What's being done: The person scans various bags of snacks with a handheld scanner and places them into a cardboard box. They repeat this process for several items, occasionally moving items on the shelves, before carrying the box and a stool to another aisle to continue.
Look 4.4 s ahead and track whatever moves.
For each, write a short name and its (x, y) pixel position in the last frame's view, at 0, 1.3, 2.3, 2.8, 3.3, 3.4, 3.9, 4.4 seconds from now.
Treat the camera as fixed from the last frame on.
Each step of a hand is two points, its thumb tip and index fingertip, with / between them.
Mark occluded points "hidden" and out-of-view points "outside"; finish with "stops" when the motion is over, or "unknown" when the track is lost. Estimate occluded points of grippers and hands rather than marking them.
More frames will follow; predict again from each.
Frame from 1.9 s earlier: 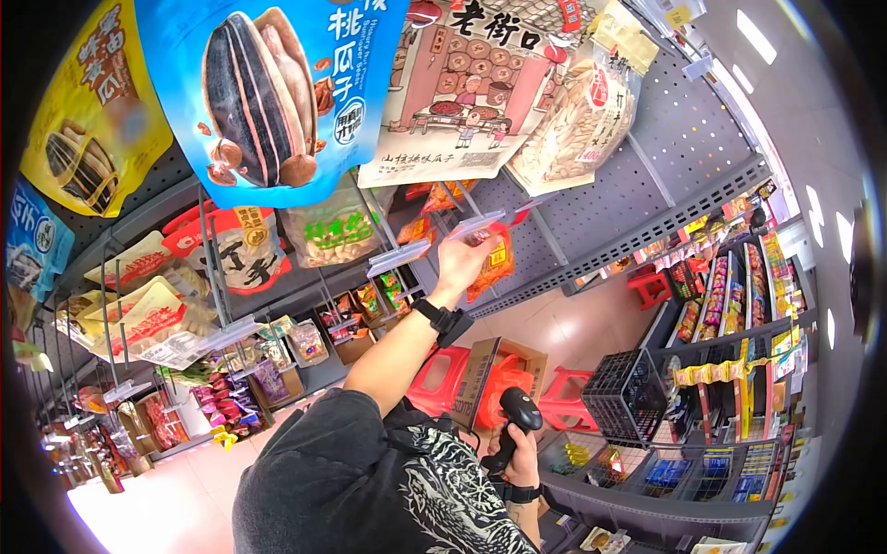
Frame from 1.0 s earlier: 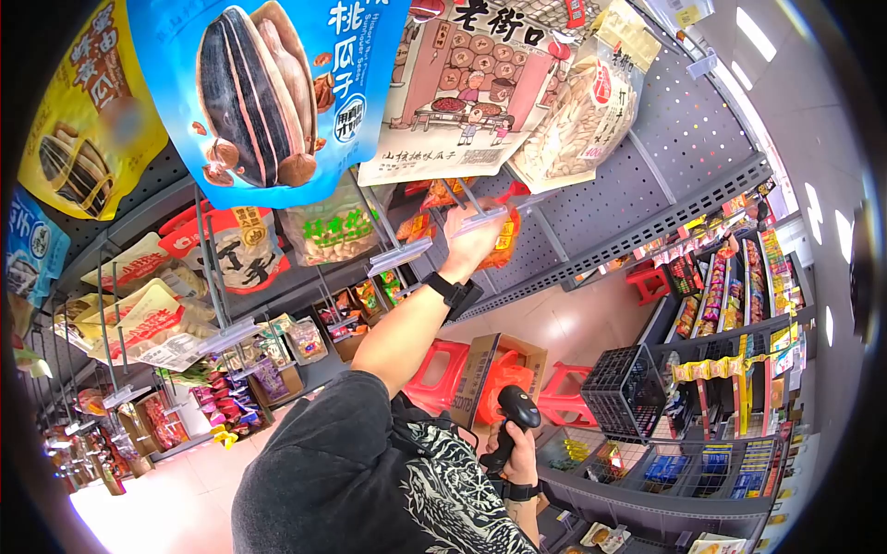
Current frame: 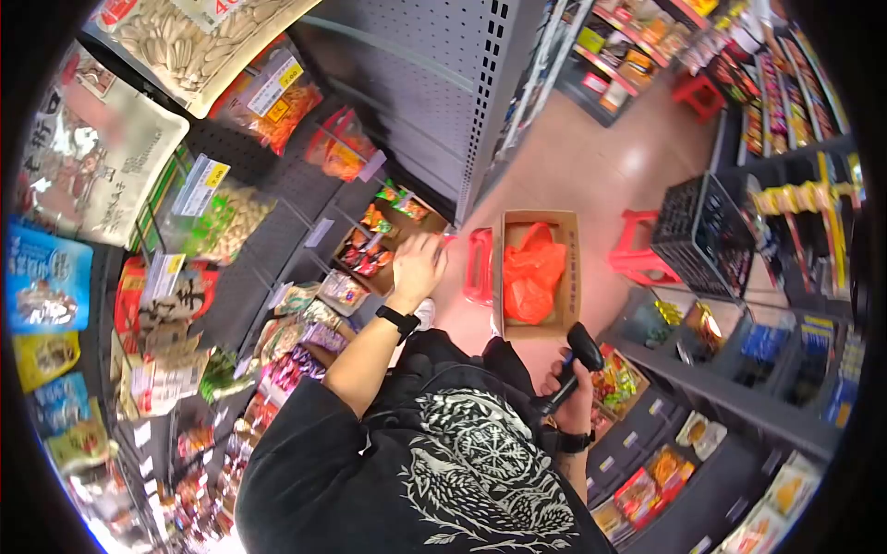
black handheld barcode scanner: (581, 353) hidden (474, 278) (460, 329) (477, 329) (477, 328) (480, 338) (480, 338)
red-topped bag of orange snacks: hidden hidden (389, 341) (309, 167) (284, 158) (277, 155) (280, 146) (280, 149)

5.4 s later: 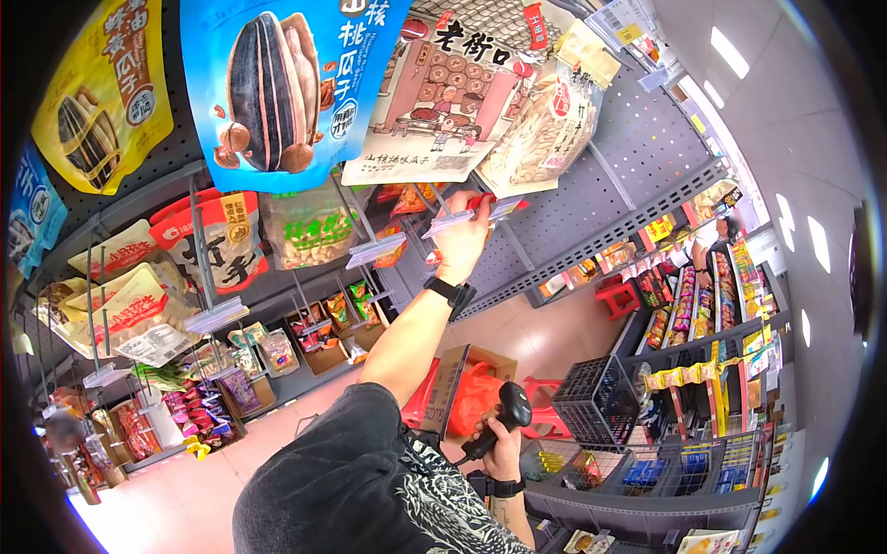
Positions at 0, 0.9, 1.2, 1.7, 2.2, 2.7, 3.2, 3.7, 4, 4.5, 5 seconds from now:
black handheld barcode scanner: (511, 409) (512, 407) (509, 408) (509, 409) (511, 408) (516, 413) (516, 414) (513, 416) (518, 421) (521, 421) (532, 443)
red-topped bag of orange snacks: (478, 215) (475, 210) (471, 204) (467, 206) (477, 215) (474, 220) (474, 222) (428, 189) (427, 186) (435, 194) (427, 190)
left hand: (486, 200)/(477, 197) (485, 197)/(486, 190) (481, 208)/(490, 200) (480, 207)/(493, 199) (493, 203)/(491, 193) (489, 198)/(485, 193) (488, 200)/(487, 194) (482, 206)/(490, 191) (478, 203)/(488, 192) (452, 174)/(458, 153) (487, 365)/(491, 357)
right hand: (491, 421)/(497, 408) (491, 418)/(497, 407) (491, 419)/(495, 408) (489, 420)/(494, 409) (492, 419)/(497, 408) (498, 422)/(503, 412) (499, 422)/(502, 412) (496, 425)/(500, 418) (501, 428)/(505, 418) (505, 426)/(509, 418) (524, 446)/(521, 441)

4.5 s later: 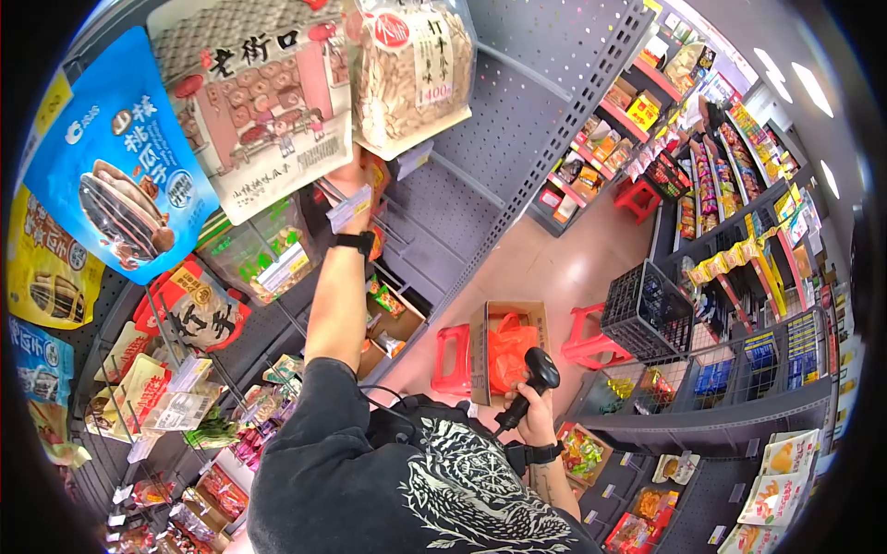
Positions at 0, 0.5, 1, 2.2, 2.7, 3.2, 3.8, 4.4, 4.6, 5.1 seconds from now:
black handheld barcode scanner: (538, 374) (568, 390) (596, 389) (591, 365) (579, 369) (481, 426) (415, 434) (469, 426) (458, 425) (437, 428)
red-topped bag of orange snacks: hidden hidden (507, 357) (517, 328) (468, 351) (353, 407) (292, 403) (330, 383) (332, 402) (295, 452)
left hand: (362, 154)/(354, 133) (494, 322)/(495, 313) (511, 387)/(507, 390) (507, 336)/(501, 336) (454, 355)/(462, 337) (360, 392)/(386, 386) (297, 392)/(319, 390) (352, 356)/(362, 358) (349, 374)/(362, 377) (307, 415)/(316, 417)
right hand: (521, 385)/(525, 374) (559, 395)/(557, 391) (589, 396)/(587, 394) (586, 377)/(584, 371) (583, 392)/(570, 380) (487, 453)/(479, 443) (422, 461)/(420, 454) (467, 456)/(463, 440) (455, 459)/(451, 440) (432, 462)/(424, 440)

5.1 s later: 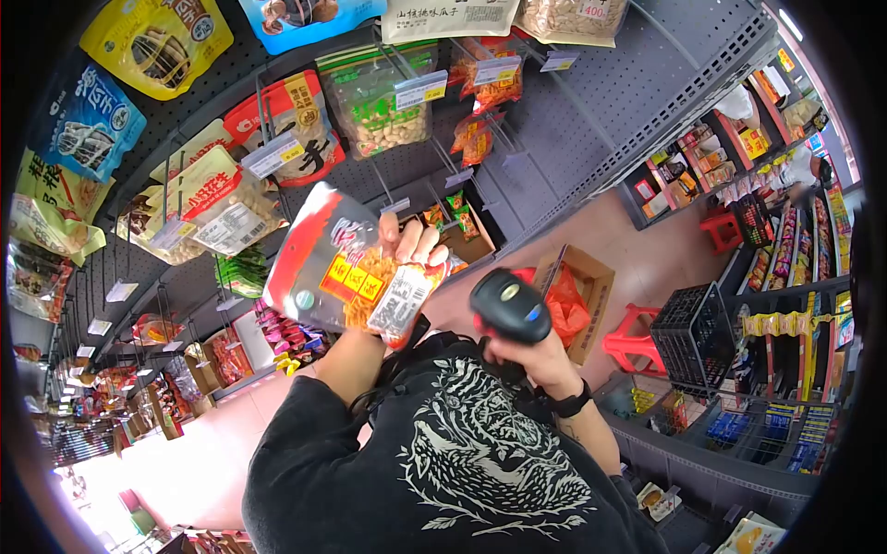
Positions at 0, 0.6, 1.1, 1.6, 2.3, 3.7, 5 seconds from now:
black handheld barcode scanner: (509, 307) (533, 271) (510, 279) (483, 283) (457, 332) (589, 307) hidden
red-topped bag of orange snacks: (352, 270) (409, 298) (388, 304) (365, 314) (324, 249) (514, 120) (528, 109)
left hand: (383, 237)/(393, 241) (422, 259)/(444, 249) (431, 288)/(452, 286) (389, 294)/(400, 262) (366, 240)/(383, 244) (515, 138)/(489, 135) (535, 123)/(506, 108)
right hand: (489, 343)/(488, 318) (483, 294)/(502, 269) (470, 308)/(488, 277) (444, 323)/(455, 291) (451, 370)/(453, 355) (572, 318)/(573, 310) unknown

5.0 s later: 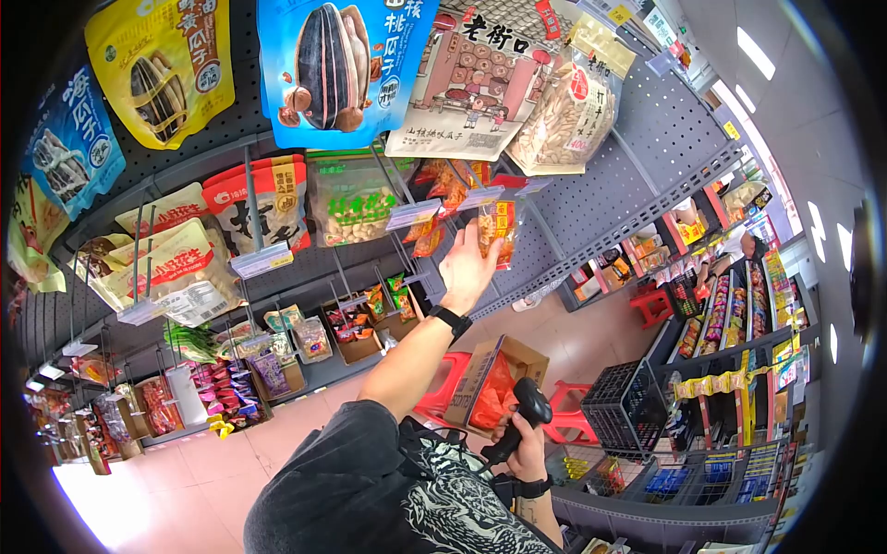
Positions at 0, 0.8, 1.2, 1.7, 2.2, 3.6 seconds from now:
black handheld barcode scanner: hidden (528, 404) (531, 398) (523, 377) (540, 297) (550, 207)
red-topped bag of orange snacks: (496, 227) (505, 229) (476, 334) (466, 356) (496, 258) (498, 202)
left hand: (501, 243)/(475, 223) (502, 250)/(480, 233) (464, 320)/(467, 314) (461, 331)/(463, 316) (503, 226)/(495, 225) (507, 181)/(502, 181)

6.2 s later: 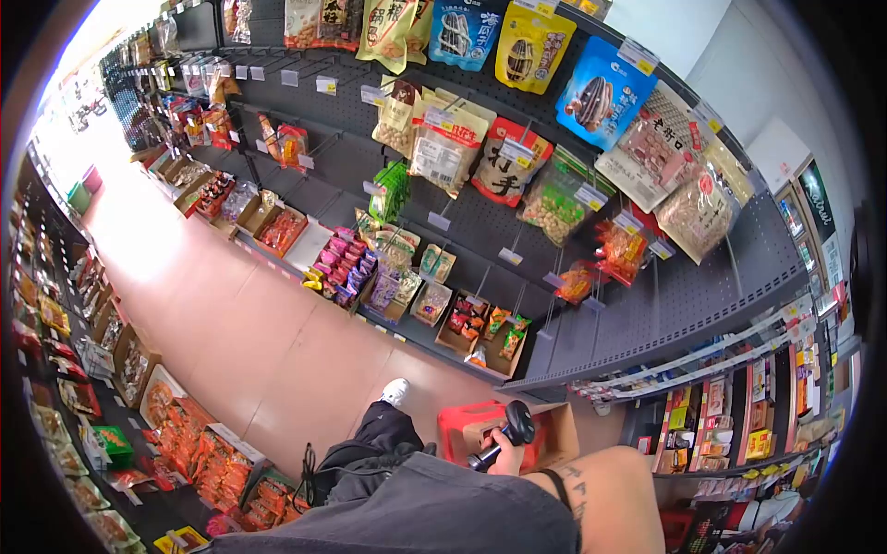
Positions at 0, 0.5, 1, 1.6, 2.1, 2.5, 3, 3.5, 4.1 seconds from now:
black handheld barcode scanner: hidden hidden hidden (424, 424) (425, 406) (406, 385) (287, 453) (250, 466) (167, 417)
open cardboard box: (534, 438) (534, 438) (534, 438) (534, 438) (502, 437) (477, 406) (352, 427) (306, 422) (205, 350)
red plastic bag: (532, 443) (532, 443) (532, 443) (532, 443) (505, 429) (481, 397) (357, 427) (308, 423) (195, 348)
red plastic stool: (468, 429) (468, 429) (468, 429) (468, 429) (468, 429) (468, 429) (481, 451) (475, 427) (416, 382)

